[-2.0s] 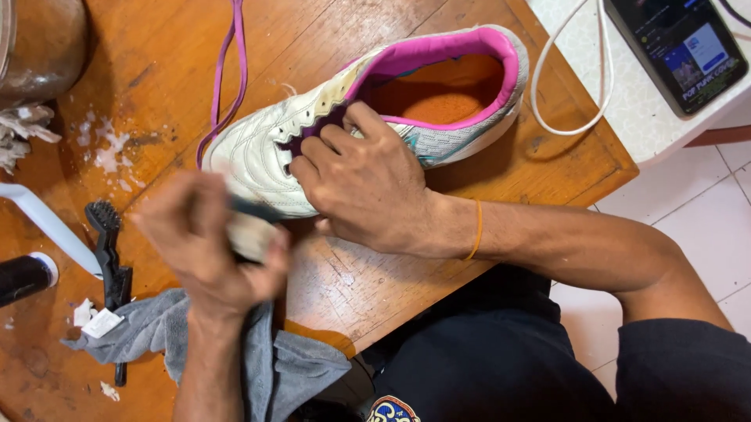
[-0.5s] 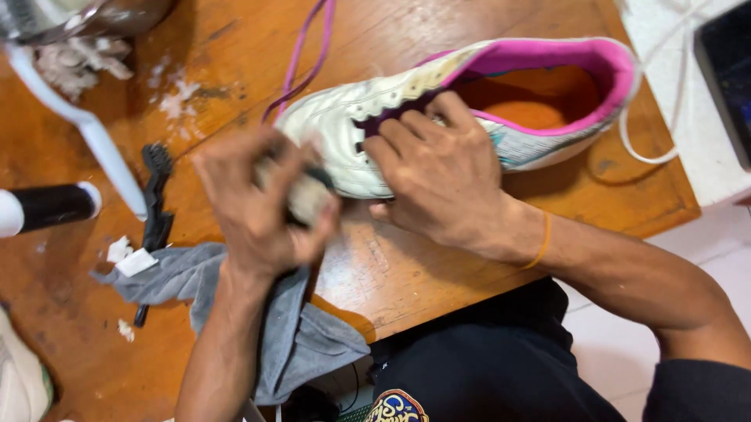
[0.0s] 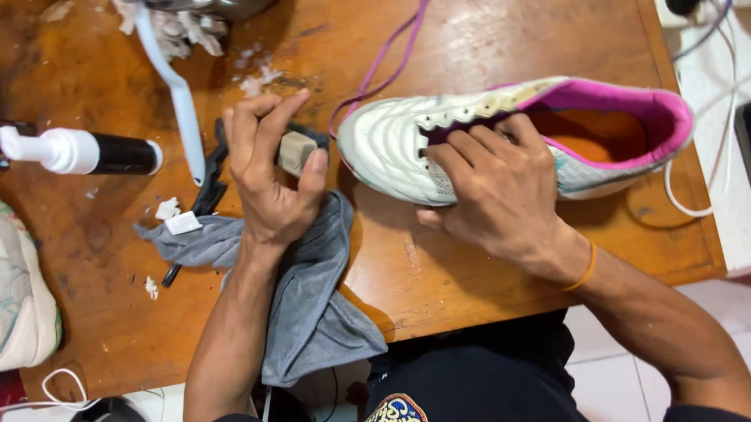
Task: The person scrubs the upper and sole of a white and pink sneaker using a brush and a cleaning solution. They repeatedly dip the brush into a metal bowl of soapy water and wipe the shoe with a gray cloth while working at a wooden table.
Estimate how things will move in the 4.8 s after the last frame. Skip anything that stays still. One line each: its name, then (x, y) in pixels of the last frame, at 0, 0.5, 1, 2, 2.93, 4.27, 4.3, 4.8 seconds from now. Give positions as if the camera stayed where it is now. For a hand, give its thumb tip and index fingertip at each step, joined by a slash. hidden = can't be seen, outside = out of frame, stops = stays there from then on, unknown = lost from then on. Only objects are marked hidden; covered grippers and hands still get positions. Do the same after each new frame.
white and pink sneaker: (510, 138) (496, 136) (495, 140) (396, 181) (408, 103) (477, 143) stops
wooden block shoe brush: (299, 152) (253, 130) (305, 195) (273, 133) (249, 160) outside outside outside
left hand: (319, 149)/(303, 93) (209, 111)/(274, 110) (348, 185)/(335, 141) (280, 160)/(262, 128) (230, 158)/(249, 135) outside outside outside
right hand: (416, 201)/(435, 153) (401, 193)/(420, 148) (414, 206)/(406, 163) (379, 258)/(376, 231) (480, 156)/(427, 144) (425, 110)/(482, 123) (426, 112)/(481, 123) (433, 104)/(499, 126)

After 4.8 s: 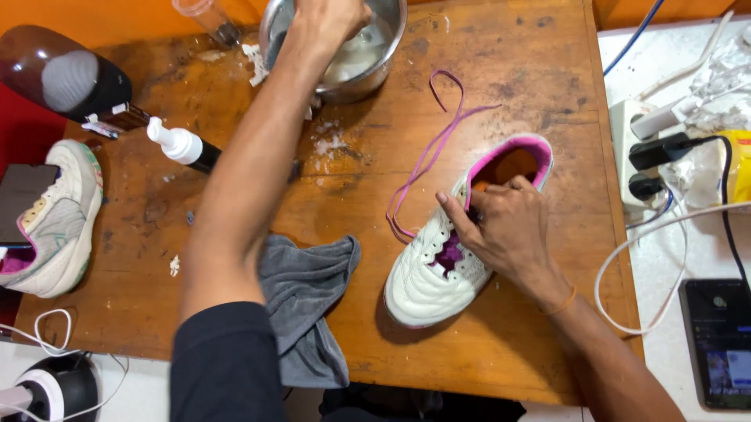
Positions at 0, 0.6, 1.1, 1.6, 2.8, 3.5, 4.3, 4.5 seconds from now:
white and pink sneaker: (466, 232) (462, 223) (455, 225) (413, 205) (425, 178) (420, 185) (409, 186) (413, 200)
wooden block shoe brush: (358, 18) (328, 106) (311, 183) (296, 192) (299, 178) (288, 184) (297, 189) (305, 206)
left hand: (373, 27)/(362, 24) (326, 122)/(323, 92) (304, 179)/(323, 167) (269, 168)/(302, 170) (292, 187)/(300, 147) (249, 168)/(305, 170) (275, 182)/(309, 181) (317, 233)/(313, 190)
right hand: (441, 198)/(483, 227) (433, 218)/(462, 215) (442, 276)/(459, 210) (423, 218)/(422, 185) (446, 209)/(439, 177) (448, 212)/(428, 184) (419, 253)/(431, 173) (436, 258)/(440, 185)

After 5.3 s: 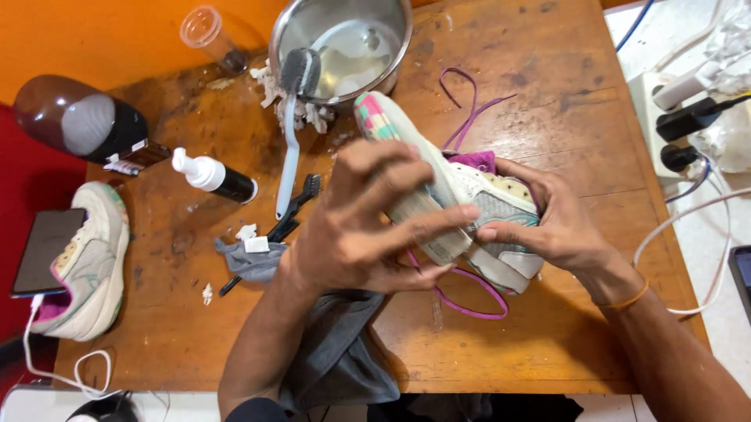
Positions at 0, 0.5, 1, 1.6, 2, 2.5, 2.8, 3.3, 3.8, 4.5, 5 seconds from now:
white and pink sneaker: (464, 197) (453, 195) (454, 196) (452, 185) (455, 183) (456, 181) (453, 185) (450, 190) (454, 184) (467, 167) (459, 179)
wooden block shoe brush: (428, 223) (403, 200) (396, 194) (354, 148) (387, 176) (377, 152) (387, 182) (389, 190) (393, 173) (361, 247) (362, 221)
left hand: (451, 232)/(445, 185) (416, 215)/(418, 163) (411, 224)/(426, 184) (392, 195)/(413, 160) (412, 200)/(428, 171) (409, 196)/(431, 174) (400, 200)/(427, 171) (399, 197)/(423, 176) (415, 202)/(438, 184) (359, 250)/(348, 238) (289, 218)/(279, 215)
right hand: (481, 230)/(476, 158) (471, 235)/(470, 161) (473, 237)/(474, 178) (478, 230)/(485, 170) (476, 229)/(482, 168) (478, 228)/(480, 172) (474, 229)/(471, 176) (473, 230)/(468, 174) (478, 226)/(475, 171) (495, 206)/(494, 151) (486, 215)/(485, 159)

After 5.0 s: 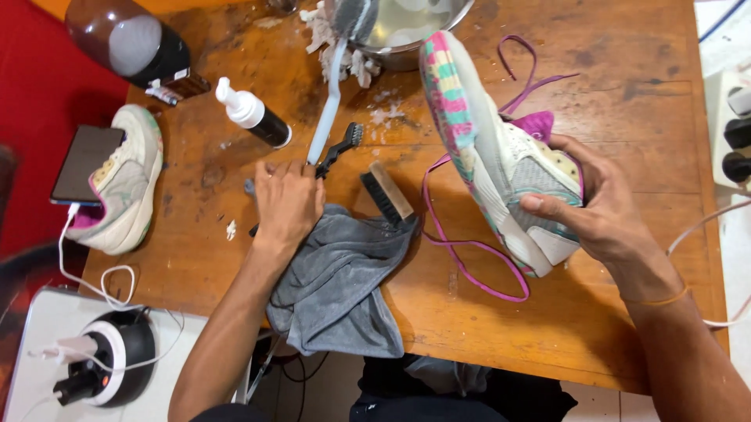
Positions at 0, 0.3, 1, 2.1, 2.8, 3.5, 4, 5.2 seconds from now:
white and pink sneaker: (502, 162) (502, 163) (507, 159) (491, 165) (495, 159) (501, 153) (505, 148) (507, 146)
thin black detail brush: (287, 202) (340, 130) (375, 8) (391, 14) (392, 8) (397, 8) (436, 8) outside
left hand: (321, 178)/(312, 174) (338, 143)/(333, 126) (446, 88)/(457, 49) (455, 100)/(427, 111) (452, 87)/(425, 96) (463, 93)/(436, 101) (481, 102)/(447, 112) (466, 92)/(440, 101)

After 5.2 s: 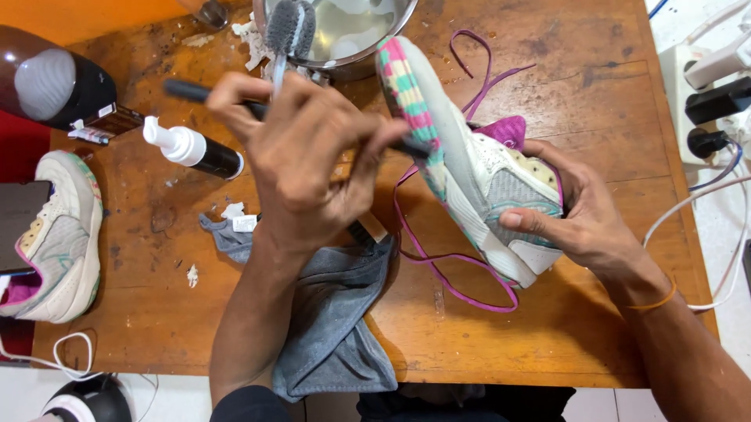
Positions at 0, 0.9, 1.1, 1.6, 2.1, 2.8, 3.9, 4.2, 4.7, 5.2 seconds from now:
white and pink sneaker: (469, 168) (461, 176) (459, 177) (455, 183) (461, 180) (458, 182) (460, 172) (461, 167) (415, 141) (404, 144)
thin black detail brush: (298, 118) (279, 120) (283, 123) (277, 128) (269, 120) (270, 126) (301, 142) (326, 139) (210, 163) (205, 149)
left hand: (414, 133)/(387, 145) (378, 111)/(356, 137) (378, 119)/(357, 134) (376, 122)/(355, 142) (368, 119)/(354, 135) (366, 114)/(341, 138) (341, 108)/(359, 77) (363, 107)/(374, 69) (314, 162)/(295, 150) (342, 132)/(316, 141)
right hand: (501, 217)/(505, 158) (493, 230)/(495, 169) (492, 232)/(496, 169) (490, 237)/(492, 171) (491, 234)/(495, 169) (491, 237)/(490, 170) (512, 193)/(504, 125) (423, 247)/(454, 133) (404, 183)/(434, 104) (391, 191)/(419, 110)

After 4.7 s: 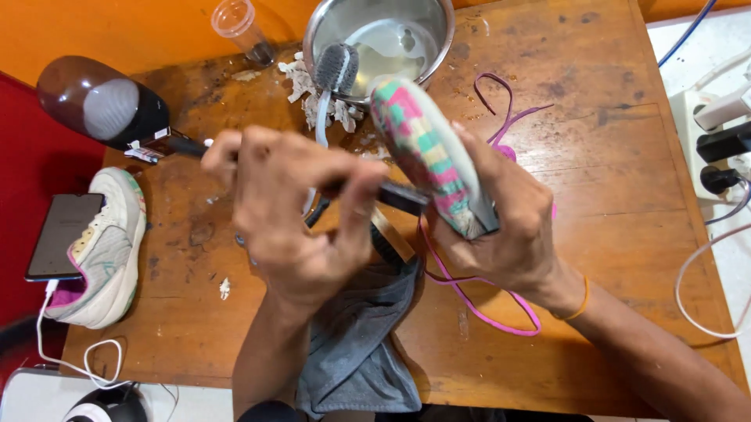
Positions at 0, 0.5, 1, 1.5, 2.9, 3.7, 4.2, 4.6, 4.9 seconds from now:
white and pink sneaker: (452, 164) (441, 167) (442, 168) (513, 203) (533, 196) (542, 200) (541, 197) (548, 198) (548, 197)
thin black detail brush: (299, 172) (292, 162) (305, 161) (344, 146) (338, 140) (338, 142) (356, 151) (330, 135) (323, 131)
left hand: (383, 174)/(363, 165) (402, 152)/(379, 159) (394, 150)/(385, 161) (421, 141)/(401, 152) (398, 130)/(383, 159) (404, 128)/(388, 156) (409, 137)/(396, 164) (399, 123)/(385, 152) (389, 120)/(375, 149)
right hand: (439, 200)/(471, 133) (425, 208)/(457, 138) (425, 207)/(456, 139) (461, 232)/(450, 157) (450, 210)/(456, 157) (476, 204)/(455, 159) (481, 196)/(451, 161) (473, 194)/(446, 164) (472, 190)/(445, 163)

